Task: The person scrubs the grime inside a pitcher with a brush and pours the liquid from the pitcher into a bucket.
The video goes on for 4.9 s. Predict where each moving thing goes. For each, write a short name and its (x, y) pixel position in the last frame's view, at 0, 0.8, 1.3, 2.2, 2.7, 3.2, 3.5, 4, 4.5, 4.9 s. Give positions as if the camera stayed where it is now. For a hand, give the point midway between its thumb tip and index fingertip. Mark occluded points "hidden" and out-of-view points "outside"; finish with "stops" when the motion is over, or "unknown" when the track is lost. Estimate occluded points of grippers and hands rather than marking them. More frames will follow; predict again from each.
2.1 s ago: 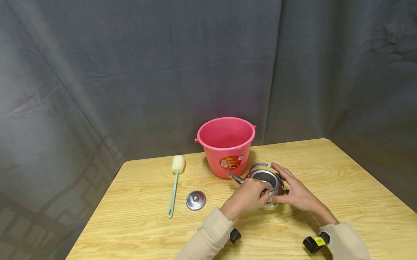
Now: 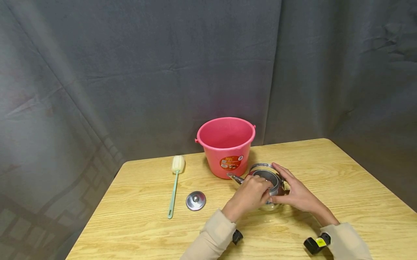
round metal tea strainer: (265, 180) (264, 178) (265, 176) (265, 174) (264, 173) (264, 172) (264, 172) (261, 172) (259, 171) (257, 171)
left hand: (275, 193) (275, 189) (276, 188) (275, 188) (275, 186) (274, 185) (274, 186) (272, 186) (270, 186) (267, 185)

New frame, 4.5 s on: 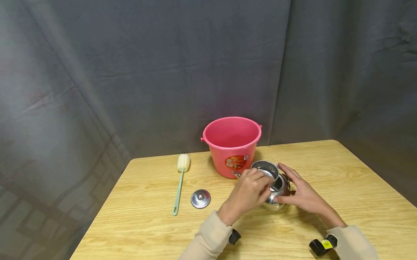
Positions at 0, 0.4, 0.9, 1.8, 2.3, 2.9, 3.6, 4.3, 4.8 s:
round metal tea strainer: (265, 171) (262, 171) (258, 170) (247, 170) (239, 172) (236, 174) (234, 180) (233, 185) (234, 187)
left hand: (275, 186) (272, 185) (268, 184) (257, 184) (248, 185) (244, 186) (243, 194) (242, 199) (242, 201)

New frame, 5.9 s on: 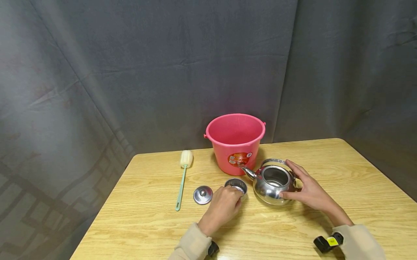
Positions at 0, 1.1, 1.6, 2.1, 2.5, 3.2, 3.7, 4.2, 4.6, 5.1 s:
left hand: (241, 202) (237, 205) (238, 206) (236, 207) (238, 206) (234, 195) (209, 190) (193, 189) (185, 190) (183, 192)

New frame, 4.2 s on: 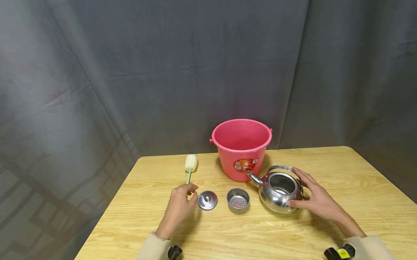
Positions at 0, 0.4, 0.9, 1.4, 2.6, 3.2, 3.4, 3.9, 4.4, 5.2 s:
left hand: (198, 193) (189, 194) (188, 196) (187, 199) (185, 201) (183, 192) (184, 191) (182, 188) stops

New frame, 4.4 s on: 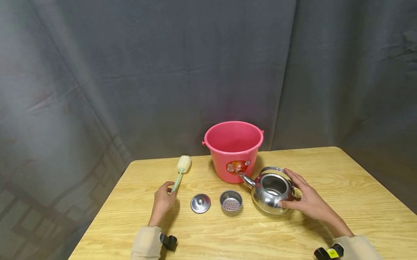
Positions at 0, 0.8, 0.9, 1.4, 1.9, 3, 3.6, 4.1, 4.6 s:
sponge brush with green handle: (177, 182) (175, 181) (174, 180) (171, 178) (161, 180) (166, 180) (178, 178) (190, 177) (201, 178)
left hand: (176, 190) (173, 190) (171, 190) (165, 191) (155, 193) (158, 194) (170, 192) (181, 191) (192, 191)

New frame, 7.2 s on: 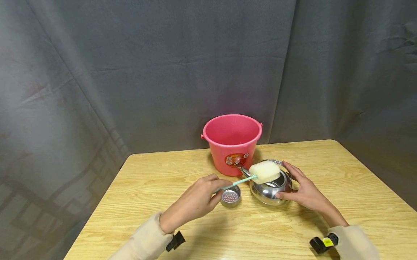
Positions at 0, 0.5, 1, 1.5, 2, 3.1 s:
sponge brush with green handle: (240, 181) (242, 180) (243, 179) (245, 180) (248, 178) (254, 171)
left hand: (230, 190) (232, 188) (233, 187) (235, 189) (238, 186) (244, 170)

